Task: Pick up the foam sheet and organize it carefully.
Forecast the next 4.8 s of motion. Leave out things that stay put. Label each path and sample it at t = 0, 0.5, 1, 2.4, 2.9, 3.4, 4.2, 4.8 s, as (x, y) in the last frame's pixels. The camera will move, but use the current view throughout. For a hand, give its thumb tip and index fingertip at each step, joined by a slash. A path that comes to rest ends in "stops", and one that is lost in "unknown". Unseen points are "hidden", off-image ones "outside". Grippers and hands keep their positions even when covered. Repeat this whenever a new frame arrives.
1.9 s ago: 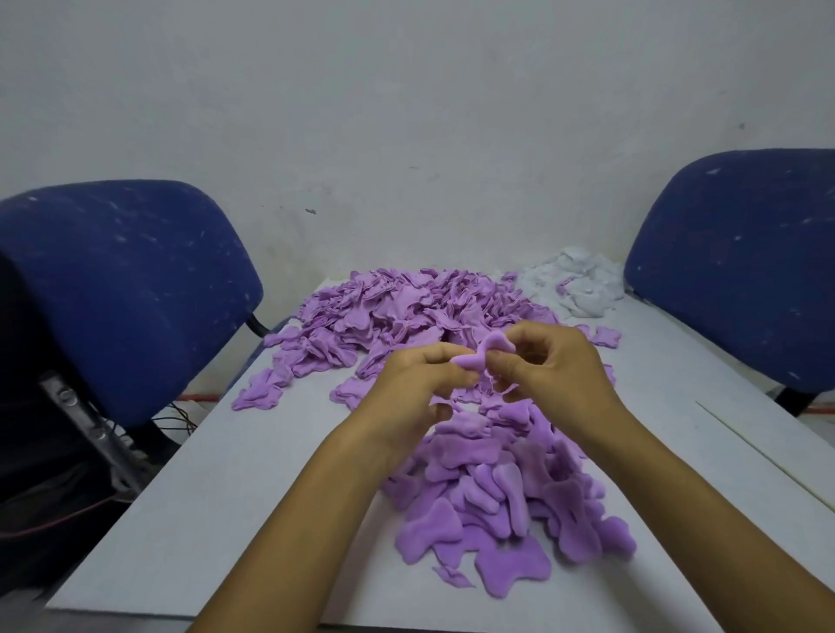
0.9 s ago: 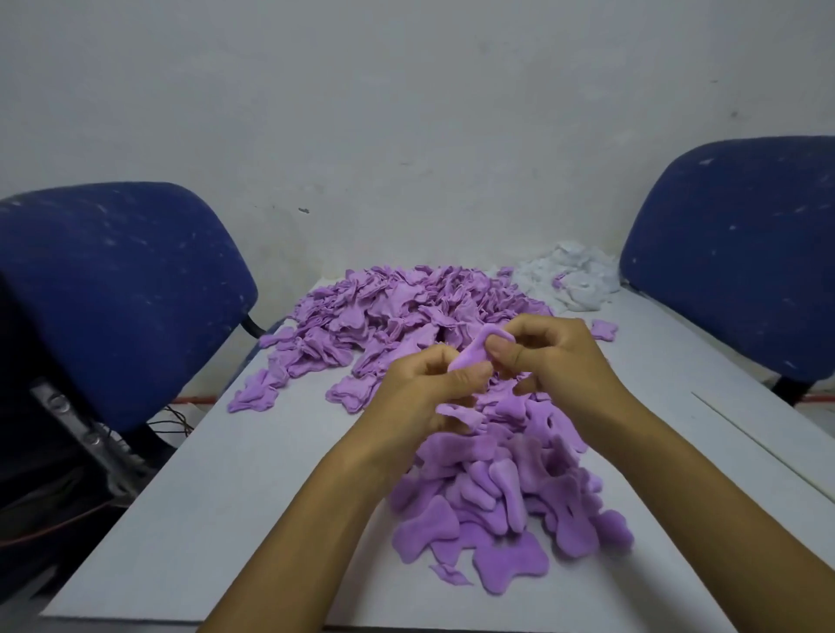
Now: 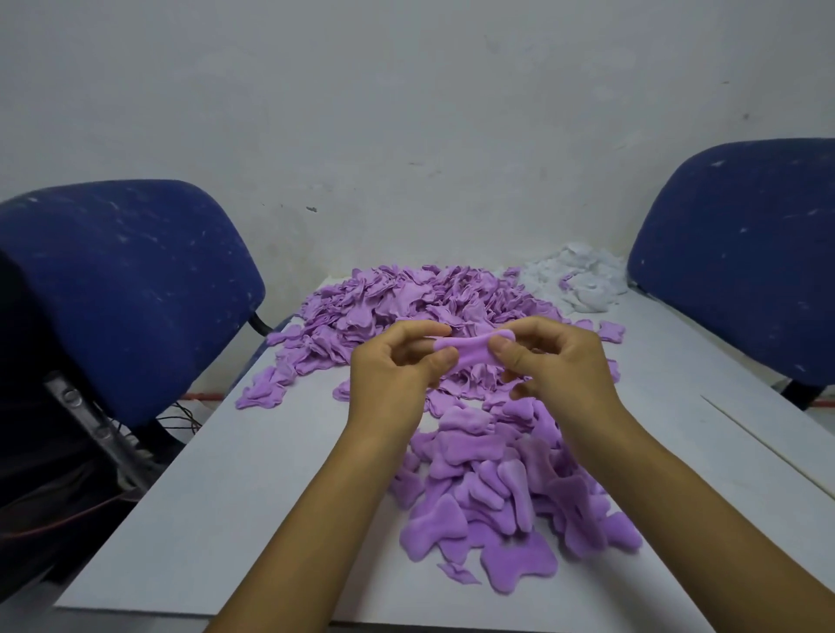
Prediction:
purple bone-shaped foam piece: (472, 347) (440, 541) stops
purple bone-shaped foam piece: hidden hidden (406, 380) (474, 352) (455, 350) (474, 357) (495, 382) (475, 350)
left hand: (454, 355)/(450, 332) (421, 319)/(443, 331) (402, 395)/(407, 376) (470, 353)/(459, 350) (449, 336)/(443, 337) (479, 355)/(474, 359) (488, 369)/(490, 358) (447, 330)/(467, 345)
right hand: (490, 341)/(490, 335) (501, 316)/(491, 329) (411, 371)/(413, 369) (471, 364)/(472, 370) (480, 351)/(465, 369) (487, 369)/(498, 384) (470, 369)/(489, 356) (461, 357)/(467, 359)

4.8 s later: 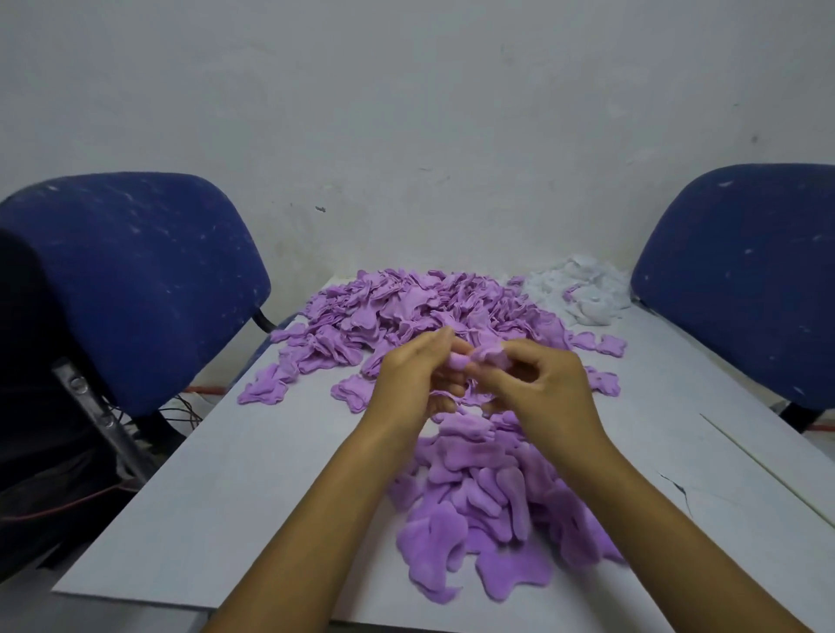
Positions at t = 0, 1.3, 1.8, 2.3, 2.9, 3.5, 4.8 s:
purple bone-shaped foam piece: (480, 358) (510, 375) (467, 363) (485, 350) (490, 360) (511, 362) (478, 364)
left hand: (453, 336)/(472, 352) (521, 383)/(516, 387) (452, 344)/(453, 348) (482, 373)/(497, 356) (486, 400)/(499, 380) (509, 370)/(510, 387) (455, 353)/(458, 365)
right hand: (466, 364)/(472, 366) (524, 375)/(523, 377) (472, 371)/(467, 343) (486, 357)/(488, 350) (491, 358)/(497, 356) (504, 348)/(512, 348) (491, 358)/(487, 361)

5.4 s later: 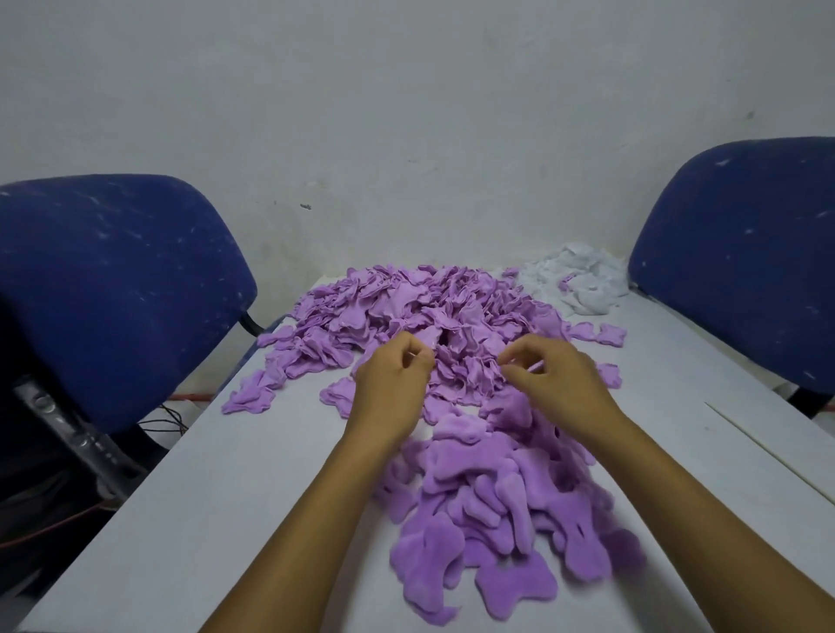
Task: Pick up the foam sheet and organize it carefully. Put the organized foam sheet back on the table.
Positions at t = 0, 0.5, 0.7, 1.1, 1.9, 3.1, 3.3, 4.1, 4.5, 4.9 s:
purple bone-shaped foam piece: hidden hidden (470, 371) (457, 357) (472, 364) (474, 354) (462, 379) (490, 354) (500, 357) (471, 349)
left hand: (424, 349)/(428, 367) (444, 373)/(463, 369) (447, 377)/(466, 371) (446, 370)/(453, 348) (466, 357)/(466, 346) (465, 364)/(461, 363) (446, 369)/(440, 369) (492, 368)/(494, 375) (487, 339)/(484, 331) (445, 341)/(448, 360)
right hand: (502, 365)/(498, 367) (483, 368)/(476, 360) (468, 384)/(473, 363) (472, 350)/(468, 344) (486, 351)/(494, 332) (473, 370)/(463, 372) (460, 381)/(471, 409) (502, 363)/(510, 368) (490, 348)/(514, 339) (459, 377)/(460, 338)

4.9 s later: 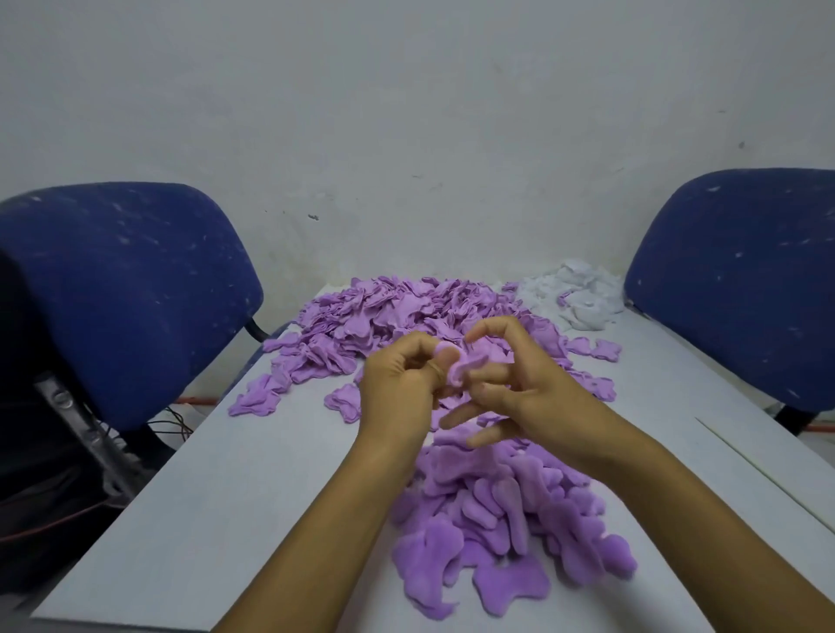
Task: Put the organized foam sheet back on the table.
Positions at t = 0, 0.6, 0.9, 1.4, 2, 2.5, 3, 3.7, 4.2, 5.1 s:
purple bone-shaped foam piece: (474, 358) (426, 407) (469, 348) (457, 373) (486, 373) (463, 373) (460, 355) (486, 365) (507, 364) (490, 350)
left hand: (449, 350)/(452, 368) (425, 389)/(443, 371) (459, 349)/(463, 348) (460, 356)/(453, 360) (488, 382)/(491, 392) (454, 364)/(455, 356) (463, 375)/(465, 362) (482, 380)/(492, 383) (498, 366)/(501, 379) (477, 342)/(495, 364)
right hand: (462, 384)/(464, 347) (426, 429)/(440, 441) (475, 357)/(464, 368) (465, 380)/(457, 389) (509, 375)/(510, 377) (453, 369)/(456, 365) (468, 358)/(465, 346) (484, 361)/(478, 347) (504, 347)/(506, 340) (495, 336)/(494, 333)

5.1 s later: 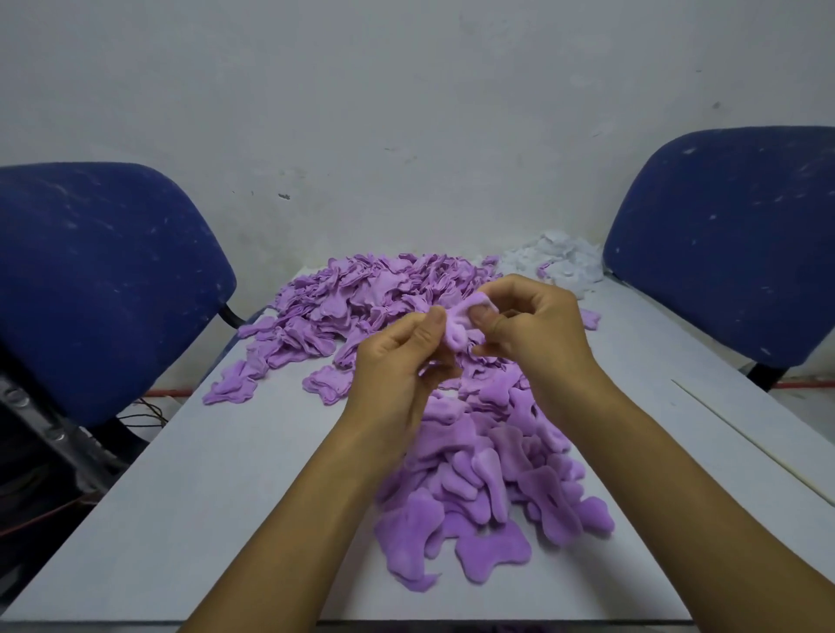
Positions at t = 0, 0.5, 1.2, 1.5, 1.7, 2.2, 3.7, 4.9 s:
purple bone-shaped foam piece: (462, 321) (478, 324) (465, 328) (447, 333) (460, 323) (463, 340) (630, 406) (589, 361)
thin wooden stick: (753, 442) (753, 442) (753, 442) (753, 442) (753, 442) (753, 442) hidden (718, 350)
left hand: (447, 313)/(467, 334) (466, 331)/(474, 360) (472, 321)/(488, 341) (459, 308)/(502, 330) (462, 340)/(448, 348) (457, 343)/(457, 328) (619, 403)/(622, 398) (574, 347)/(591, 343)
right hand: (468, 306)/(466, 303) (483, 307)/(480, 304) (460, 312)/(460, 311) (457, 310)/(459, 315) (470, 323)/(472, 320) (477, 337)/(471, 328) (641, 409)/(639, 401) (709, 369)/(698, 381)

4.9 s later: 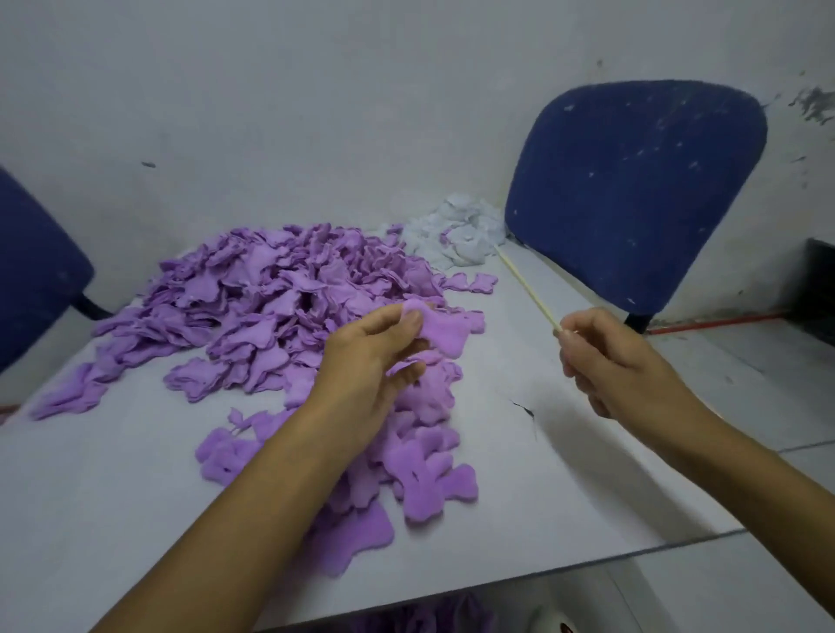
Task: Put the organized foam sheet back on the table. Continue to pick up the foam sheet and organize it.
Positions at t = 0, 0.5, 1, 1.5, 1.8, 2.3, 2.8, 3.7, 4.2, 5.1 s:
purple bone-shaped foam piece: (438, 328) (296, 339) (249, 343) (172, 285) (186, 287) (185, 298) (185, 337) (186, 349) (177, 359) (182, 352)
thin wooden stick: (540, 305) (296, 301) (188, 304) (201, 362) (206, 344) (185, 351) (179, 369) (149, 385) (174, 380) (210, 374)
left hand: (426, 314)/(437, 309) (282, 341)/(296, 300) (249, 350)/(241, 346) (155, 297)/(154, 280) (168, 295)/(175, 279) (184, 297)/(183, 280) (219, 359)/(204, 336) (220, 380)/(214, 367) (203, 387)/(204, 379) (220, 374)/(205, 364)
right hand: (557, 325)/(548, 337) (311, 333)/(325, 333) (248, 345)/(250, 332) (282, 379)/(260, 363) (290, 364)/(272, 353) (282, 374)/(266, 354) (282, 382)/(257, 369) (273, 398)/(234, 401) (285, 390)/(257, 391) (308, 389)/(274, 380)

